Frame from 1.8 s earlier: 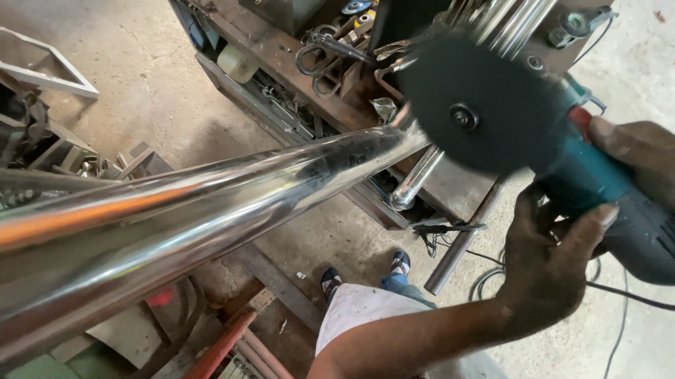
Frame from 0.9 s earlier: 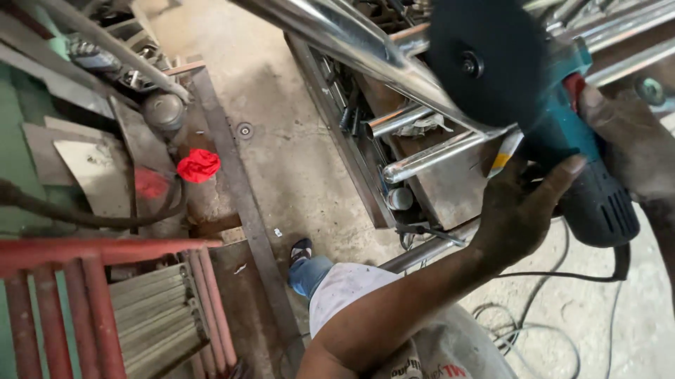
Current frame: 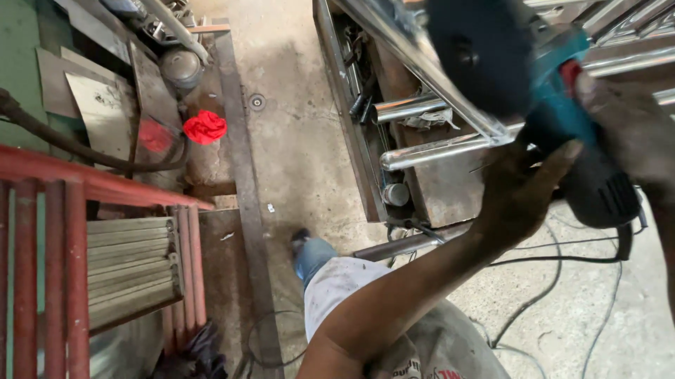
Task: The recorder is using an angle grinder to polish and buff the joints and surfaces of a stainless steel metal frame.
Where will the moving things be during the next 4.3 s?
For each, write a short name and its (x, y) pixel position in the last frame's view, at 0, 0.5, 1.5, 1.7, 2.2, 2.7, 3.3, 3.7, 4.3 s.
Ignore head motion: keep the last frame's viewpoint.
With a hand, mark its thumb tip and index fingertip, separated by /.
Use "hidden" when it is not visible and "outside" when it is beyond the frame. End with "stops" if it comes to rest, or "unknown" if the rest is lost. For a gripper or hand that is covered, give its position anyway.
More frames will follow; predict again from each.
teal angle grinder with large dark buffing disc: (548, 105) (565, 104) (460, 60) (460, 59) (458, 55) (511, 162) (525, 172) (525, 179) (520, 187)
left hand: (571, 159)/(573, 143) (605, 156)/(601, 146) (493, 105)/(494, 77) (493, 105)/(490, 74) (489, 108)/(485, 72) (539, 218)/(529, 191) (550, 208)/(540, 200) (550, 212)/(530, 208) (553, 217)/(529, 211)

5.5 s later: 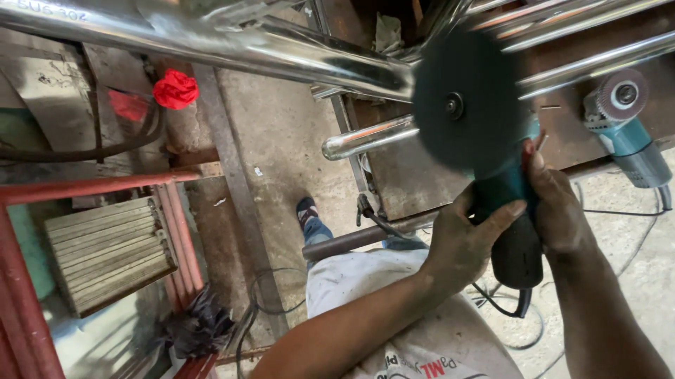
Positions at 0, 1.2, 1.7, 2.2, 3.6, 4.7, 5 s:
teal angle grinder with large dark buffing disc: (496, 166) (530, 147) (502, 125) (501, 125) (537, 168) (526, 157) (522, 159)
left hand: (516, 211)/(507, 193) (530, 187)/(545, 189) (497, 166)/(523, 178) (497, 169)/(523, 181) (550, 194)/(510, 189) (561, 181)/(503, 188) (537, 186)/(496, 186)
right hand: (536, 152)/(500, 171) (537, 158)/(545, 172) (491, 149)/(528, 157) (492, 152)/(529, 158) (569, 179)/(528, 170) (562, 151)/(523, 162) (557, 156)/(520, 167)

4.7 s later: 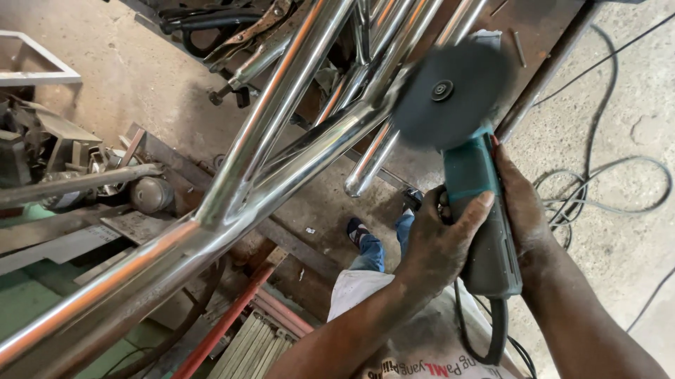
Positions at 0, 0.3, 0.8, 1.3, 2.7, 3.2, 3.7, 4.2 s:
teal angle grinder with large dark buffing disc: (468, 163) (466, 166) (473, 176) (462, 181) (469, 201) (481, 183) (484, 184) (472, 190)
left hand: (505, 192)/(470, 193) (486, 208)/(461, 195) (494, 218)/(479, 208) (486, 222)/(459, 209) (470, 214)/(477, 222) (490, 197)/(499, 199) (497, 205)/(497, 196) (498, 200)/(479, 204)
right hand: (498, 134)/(469, 168) (497, 139)/(470, 172) (507, 163)/(471, 166) (498, 171)/(461, 176) (488, 197)/(483, 224) (495, 171)/(495, 199) (497, 179)/(499, 205) (485, 183)/(483, 214)

